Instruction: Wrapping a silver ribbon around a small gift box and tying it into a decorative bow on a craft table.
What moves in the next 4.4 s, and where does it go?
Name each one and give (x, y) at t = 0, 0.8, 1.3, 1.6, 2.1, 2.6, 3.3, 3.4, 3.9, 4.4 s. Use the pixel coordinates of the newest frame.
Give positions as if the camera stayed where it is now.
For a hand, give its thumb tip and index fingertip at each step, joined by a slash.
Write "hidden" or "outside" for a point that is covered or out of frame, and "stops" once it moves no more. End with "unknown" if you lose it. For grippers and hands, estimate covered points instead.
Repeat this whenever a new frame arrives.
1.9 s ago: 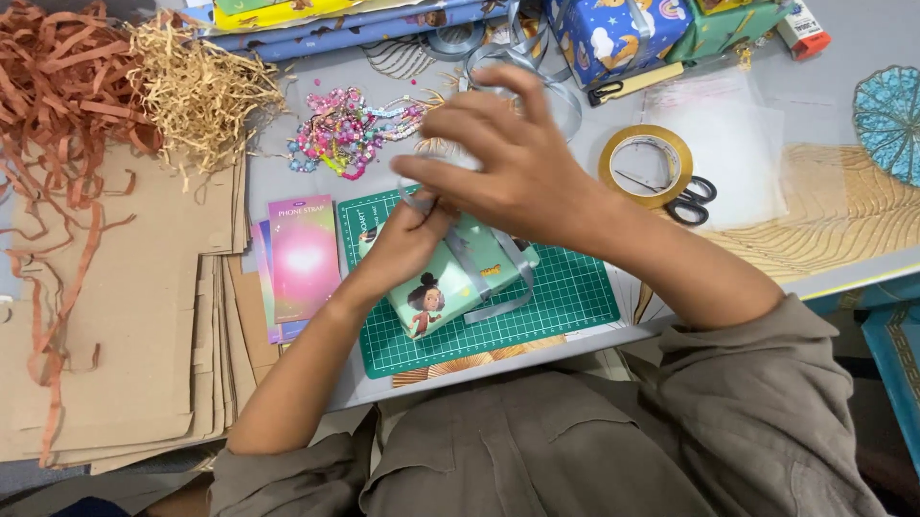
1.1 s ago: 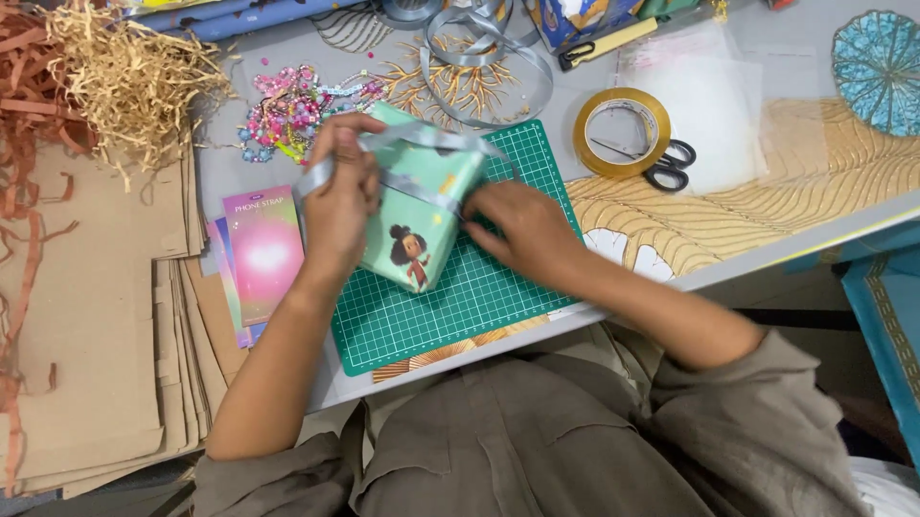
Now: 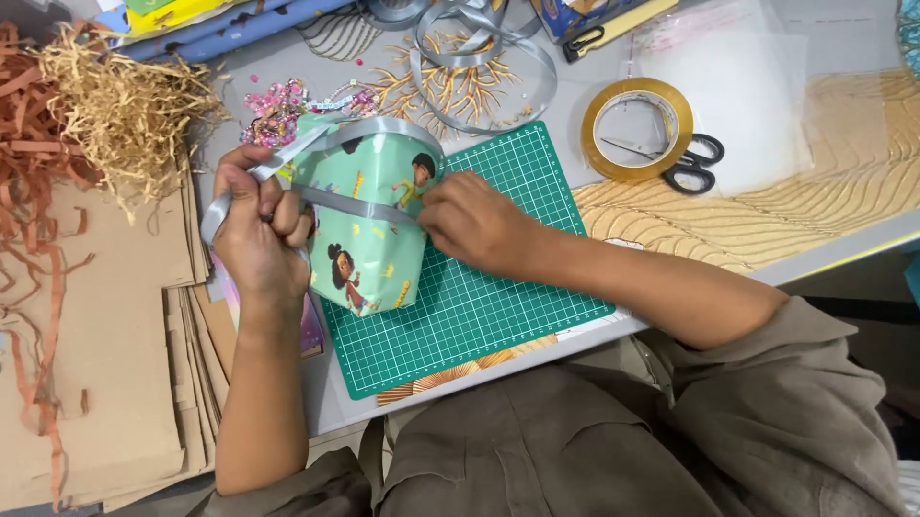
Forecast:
mint green cartoon-wrapped gift box: (368, 215) (356, 209) (364, 212) (362, 210) (363, 211) (369, 216) (390, 239) (402, 250) (407, 244) (404, 239)
length of silver ribbon: (359, 207) (350, 193) (357, 205) (359, 198) (361, 205) (366, 206) (397, 221) (415, 229) (410, 223) (420, 212)
left hand: (217, 169)/(261, 155) (226, 168)/(269, 164) (238, 175)/(282, 170) (236, 178)/(285, 162) (249, 182)/(295, 167) (268, 185)/(313, 173) (370, 225)/(355, 176) (396, 219)/(384, 172) (385, 173)/(416, 139) (407, 208)/(390, 143)
right hand: (425, 223)/(421, 219) (420, 213)/(420, 207) (432, 216)/(434, 217) (439, 203)/(435, 194) (427, 212)/(432, 212) (434, 215)/(439, 214) (460, 182)/(451, 165) (433, 180)/(410, 151) (438, 249)/(447, 249) (416, 169)/(403, 169)

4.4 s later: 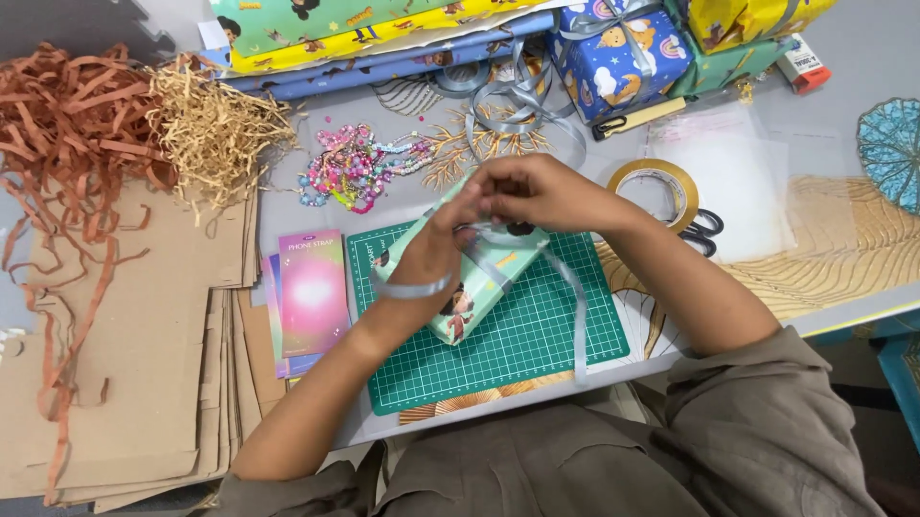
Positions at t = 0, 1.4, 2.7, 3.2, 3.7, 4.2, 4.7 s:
mint green cartoon-wrapped gift box: (467, 261) (467, 241) (465, 245) (469, 244) (470, 235) (480, 237) (480, 238)
left hand: (471, 237)/(472, 181) (442, 249)/(444, 249) (441, 257)/(452, 260) (444, 267)/(452, 270) (448, 285)/(467, 269) (457, 292)/(470, 298) (427, 344)/(471, 310)
right hand: (482, 206)/(471, 205) (500, 184)/(498, 175) (484, 202)/(487, 197) (479, 192)/(482, 186) (504, 192)/(506, 190) (499, 201)/(499, 194) (515, 208)/(483, 229)

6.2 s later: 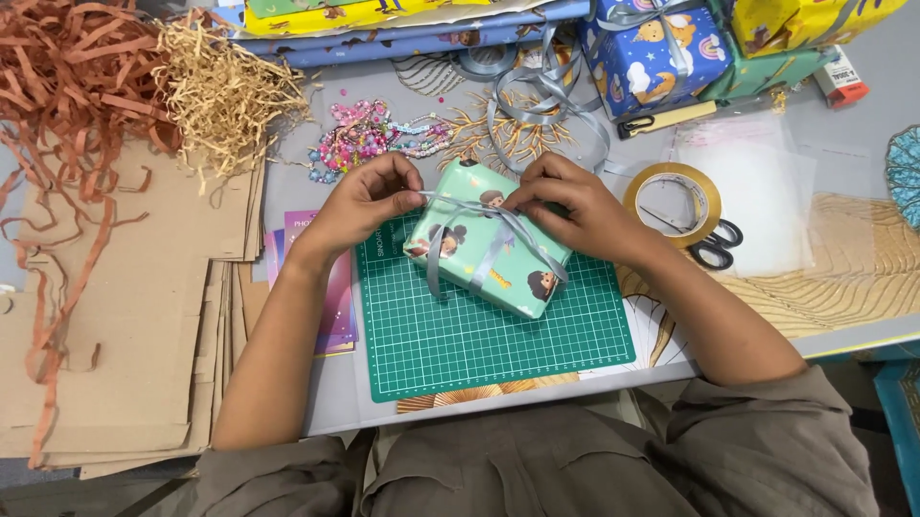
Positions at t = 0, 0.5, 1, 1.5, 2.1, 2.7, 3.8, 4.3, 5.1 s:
mint green cartoon-wrapped gift box: (489, 240) (489, 240) (493, 241) (503, 241) (522, 248) (512, 237) stops
length of silver ribbon: (500, 215) (491, 223) (494, 197) (501, 171) (502, 190) (528, 178) (526, 141) (549, 122) (531, 138)
left hand: (422, 198)/(420, 189) (424, 216)/(438, 197) (419, 199)/(431, 200) (434, 196)/(438, 205) (442, 195)/(451, 215) (467, 174)/(479, 169) (477, 54)/(479, 39) (505, 131)/(505, 125) (537, 163)/(554, 129)
right hand: (523, 201)/(509, 204) (516, 238)/(523, 224) (538, 181)/(533, 185) (559, 163)/(550, 168) (557, 171)/(546, 176) (541, 102)/(523, 134) (504, 109)/(517, 96) (605, 3)/(599, 15) (537, 71)/(526, 70)

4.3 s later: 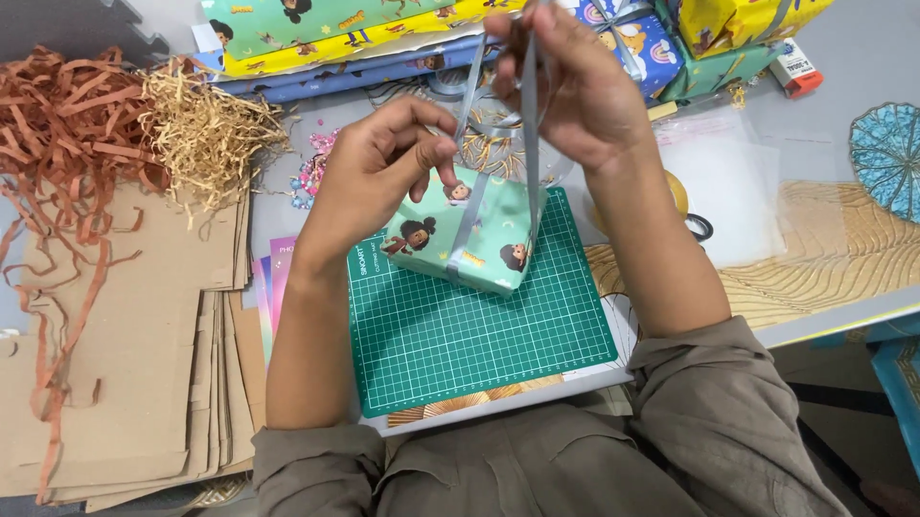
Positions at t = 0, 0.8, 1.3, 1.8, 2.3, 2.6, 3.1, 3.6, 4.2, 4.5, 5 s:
mint green cartoon-wrapped gift box: (466, 230) (466, 230) (466, 230) (466, 230) (466, 230) (466, 230) (458, 216) stops
length of silver ribbon: (496, 129) (480, 146) (455, 140) (468, 148) (484, 157) (484, 154) (463, 195) stops
left hand: (454, 141)/(455, 135) (490, 169)/(502, 135) (458, 124)/(453, 123) (464, 134)/(449, 139) (458, 147)/(472, 137) (464, 141)/(460, 145) (365, 219)/(373, 226) (387, 237)/(425, 215) (465, 301)/(426, 225) (410, 274)/(421, 229) (420, 223)/(419, 206)
right hand: (534, 17)/(530, 29) (475, 84)/(468, 84) (464, 119)/(463, 125) (488, 142)/(498, 156) (491, 122)/(466, 84) (486, 122)/(474, 129) (547, 148)/(542, 151) (517, 184)/(482, 148) (467, 160)/(469, 158) (457, 160)/(459, 156) (455, 169)/(462, 156)

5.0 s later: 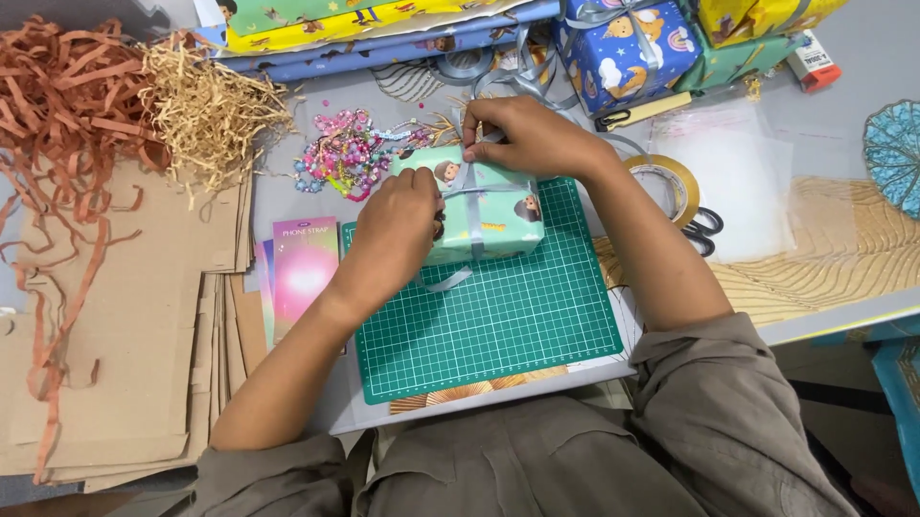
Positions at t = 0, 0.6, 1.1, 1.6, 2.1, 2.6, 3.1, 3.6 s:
left hand: (427, 214)/(427, 197) (450, 224)/(448, 221) (461, 231)/(462, 241) (450, 237)/(453, 244) (462, 233)/(460, 239) (478, 213)/(473, 218) (452, 181)/(454, 194) (456, 181)/(458, 193)
right hand: (465, 159)/(472, 147) (464, 166)/(473, 158) (464, 164)/(471, 155) (463, 151)/(473, 145) (467, 152)/(476, 148) (474, 151)/(485, 150) (473, 149)/(521, 142) (473, 140)/(489, 146)

